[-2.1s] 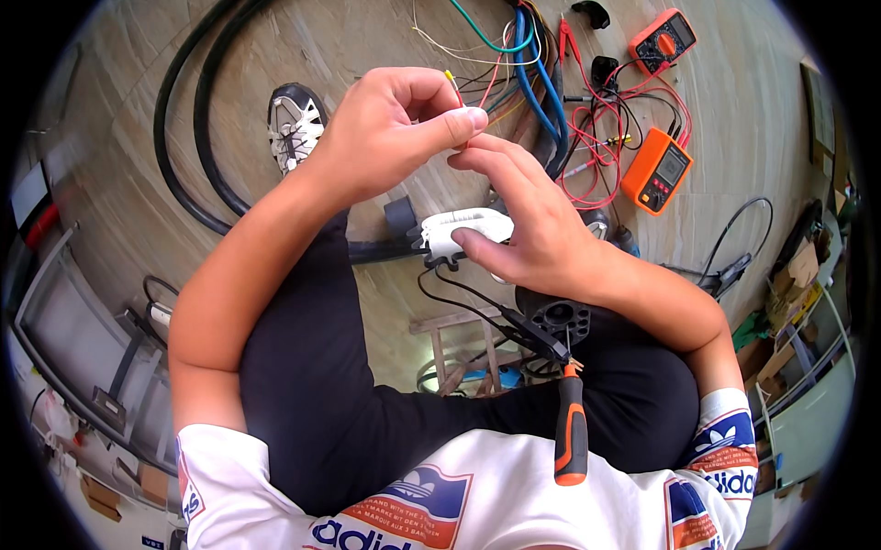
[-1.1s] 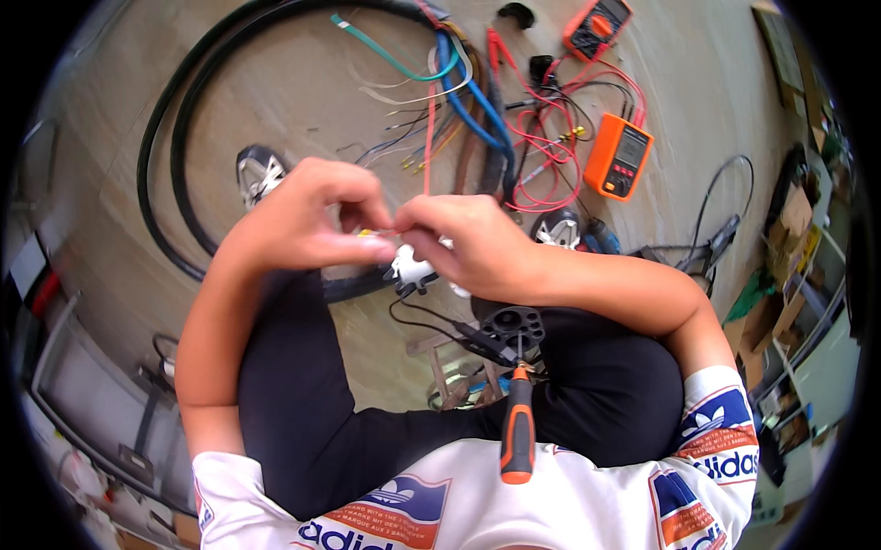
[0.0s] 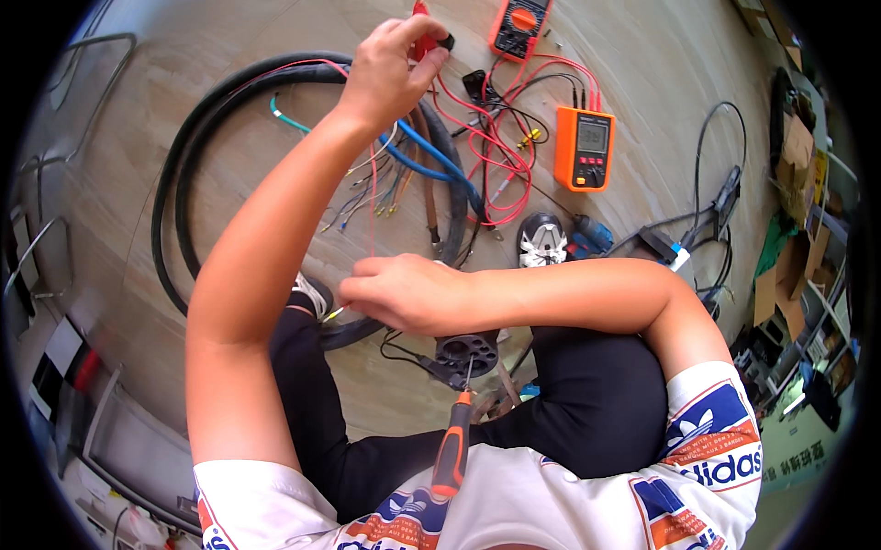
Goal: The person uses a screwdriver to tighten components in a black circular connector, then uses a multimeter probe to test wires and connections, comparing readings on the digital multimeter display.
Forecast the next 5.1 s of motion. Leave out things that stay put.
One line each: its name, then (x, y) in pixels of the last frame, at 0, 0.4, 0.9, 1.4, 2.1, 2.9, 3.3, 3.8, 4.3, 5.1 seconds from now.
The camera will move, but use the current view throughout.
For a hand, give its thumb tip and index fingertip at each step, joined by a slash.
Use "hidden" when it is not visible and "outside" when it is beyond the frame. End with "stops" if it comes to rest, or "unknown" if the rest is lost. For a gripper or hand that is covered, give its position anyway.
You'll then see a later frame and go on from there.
orange and grey screwdriver: (453, 443) (453, 443) (453, 443) (453, 443) (453, 443) (453, 443) (462, 409) (469, 423) (451, 426) (455, 420)
red alligator test clip: (423, 33) (278, 115) (324, 266) (326, 267) (301, 183) (314, 186) stops
black circular connector with white handle: (465, 353) (465, 353) (465, 353) (465, 353) (465, 353) (476, 314) (478, 319) (473, 330) stops
thin red wire with yellow tip: (372, 220) (361, 212) (353, 211) (353, 212) (344, 169) hidden hidden hidden hidden hidden
left hand: (445, 52)/(444, 29) (264, 154)/(261, 103) (299, 289)/(315, 248) (301, 288)/(320, 246) (302, 205)/(301, 178) (422, 404)/(428, 321) (479, 371)/(476, 346) (477, 374)/(474, 363) (466, 376)/(467, 363) (460, 368)/(468, 356)
right hand: (358, 312)/(348, 302) (361, 296)/(357, 280) (364, 268)/(365, 269) (367, 264)/(365, 272) (371, 302)/(381, 288) (394, 276)/(413, 268) (398, 278)/(420, 273) stops

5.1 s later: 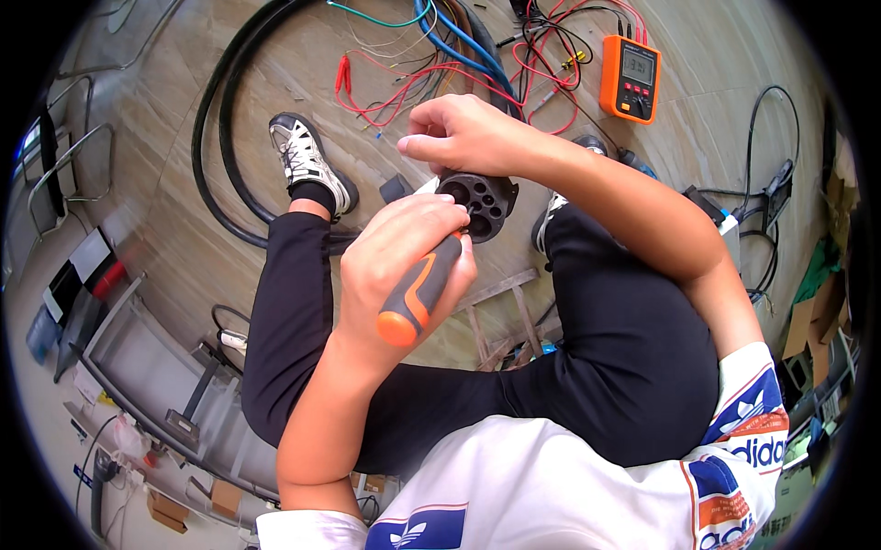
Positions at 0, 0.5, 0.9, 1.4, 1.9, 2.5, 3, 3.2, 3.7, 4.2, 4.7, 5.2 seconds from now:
orange and grey screwdriver: (423, 285) (414, 272) (428, 286) (425, 283) (430, 285) (427, 286) (429, 287) (441, 291) (436, 288) (399, 289) (395, 281) (396, 282)
left hand: (451, 239)/(460, 216) (455, 232)/(460, 208) (461, 233)/(465, 216) (460, 230)/(460, 210) (460, 237)/(456, 216) (459, 233)/(453, 214) (464, 237)/(454, 216) (464, 236)/(454, 218) (464, 233)/(456, 213) (447, 240)/(440, 220) stops
right hand: (401, 146)/(429, 153) (402, 145)/(430, 152) (402, 144)/(427, 152) (404, 145)/(427, 151) (403, 147)/(428, 152) (404, 144)/(429, 151) (415, 140)/(435, 149) (414, 143)/(435, 149) (415, 140)/(435, 149) (633, 66)/(641, 61) (615, 106)/(631, 100) (619, 121)/(642, 106)

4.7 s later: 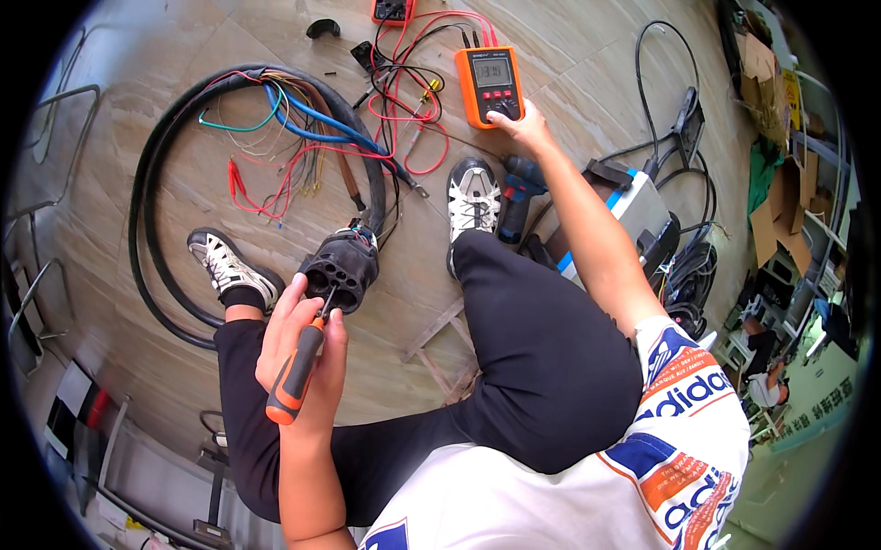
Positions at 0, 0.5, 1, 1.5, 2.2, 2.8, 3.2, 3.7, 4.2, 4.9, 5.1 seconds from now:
right hand: (486, 116)/(505, 102) (495, 129)/(518, 102) (500, 143)/(509, 113) stops

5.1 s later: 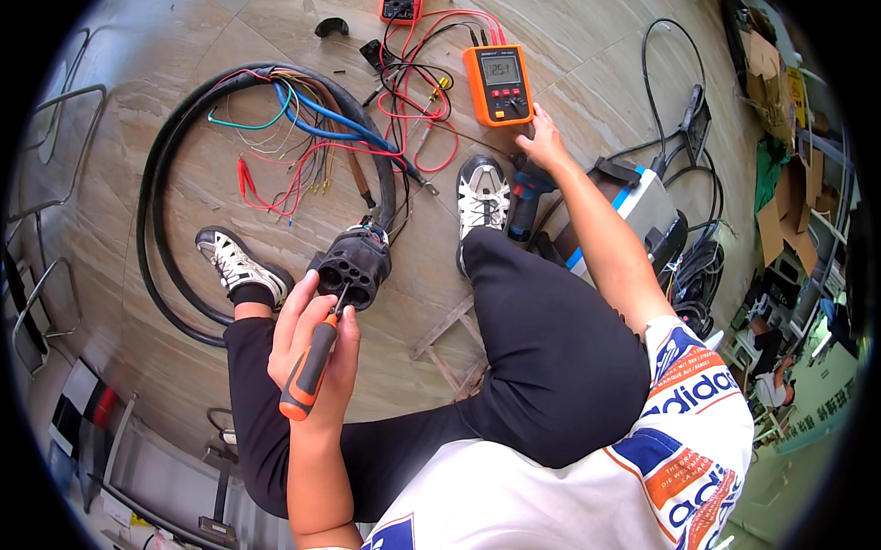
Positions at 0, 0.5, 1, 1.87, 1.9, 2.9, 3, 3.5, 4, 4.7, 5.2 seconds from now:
orange and grey screwdriver: (311, 362) (312, 361) (311, 362) (313, 362) (313, 362) (314, 357) (310, 351) (230, 370) (235, 363) (280, 321) (280, 314)
black alligator test clip: hidden hidden hidden hidden hidden hidden hidden (305, 325) (299, 332) (348, 333) (352, 331)
left hand: (345, 311)/(330, 298) (345, 310)/(331, 298) (344, 310)/(331, 297) (344, 312)/(331, 299) (344, 312)/(331, 299) (345, 307)/(330, 293) (344, 305)/(326, 291) (300, 344)/(284, 323) (313, 333)/(292, 309) (352, 336)/(334, 307) (351, 330)/(336, 301)
right hand: (517, 138)/(522, 109) (517, 137)/(521, 109) (500, 123)/(521, 105) (497, 116)/(518, 110) (497, 116)/(518, 110) (403, 254)/(339, 197) (389, 289)/(317, 245) (378, 298)/(318, 260) (382, 298)/(318, 259) (425, 154)/(425, 106) (500, 108)/(536, 88)

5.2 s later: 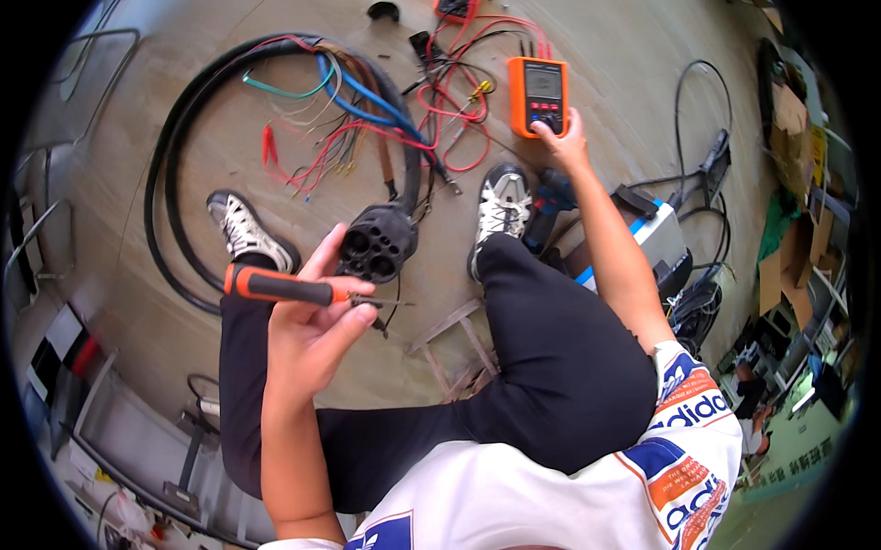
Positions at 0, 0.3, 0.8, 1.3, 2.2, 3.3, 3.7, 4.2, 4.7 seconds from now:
orange and grey screwdriver: (296, 289) (283, 287) (252, 293) (251, 292) (288, 302) (366, 314) (350, 313) (346, 313) (339, 306)
black alligator test clip: (369, 316) (365, 310) (345, 299) (341, 289) hidden hidden hidden hidden hidden
left hand: (367, 315)/(359, 284) (366, 305)/(365, 281) (341, 281)/(336, 261) (334, 277)/(323, 257) (366, 274)/(341, 253) (382, 269)/(369, 248) (382, 271)/(374, 251) (384, 276)/(376, 261) (384, 271)/(373, 253)
right hand: (534, 121)/(570, 107) (492, 107)/(490, 85) (380, 204)/(350, 214) (415, 240)/(360, 212) (409, 248)/(367, 210) (417, 260)/(370, 224) stops

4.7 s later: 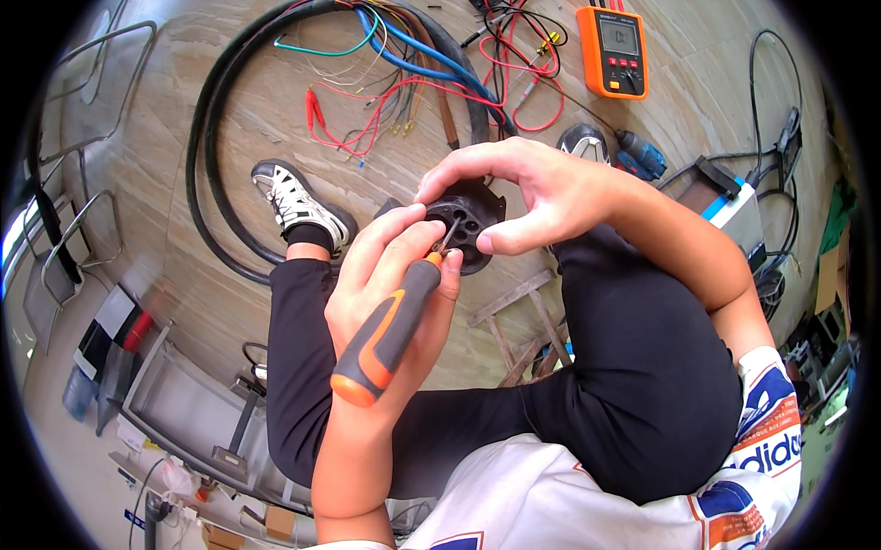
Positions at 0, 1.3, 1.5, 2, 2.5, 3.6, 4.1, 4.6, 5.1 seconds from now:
orange and grey screwdriver: (395, 319) (372, 331) stops
red alligator test clip: (314, 109) (314, 109) (314, 109) (314, 110) (323, 137) (370, 239) (372, 270) stops
black circular connector with white handle: (461, 228) (396, 229) (399, 249) stops
thin blue-grey wire with metal tip: hidden hidden hidden hidden hidden (365, 129) (382, 125) (376, 117) (350, 125)
left hand: (453, 256)/(440, 235) (440, 283)/(442, 211) (441, 282)/(450, 208) (311, 140)/(309, 134) (321, 146)/(320, 134) (326, 144)/(331, 132) (352, 172)/(350, 164) (351, 153)/(344, 151) (320, 161)/(338, 149)
right hand: (487, 246)/(433, 201) (395, 177)/(403, 176) (357, 207)/(370, 198) (343, 213)/(336, 198) (354, 217)/(345, 186) (384, 275)/(405, 240) (388, 291)/(400, 252) stops

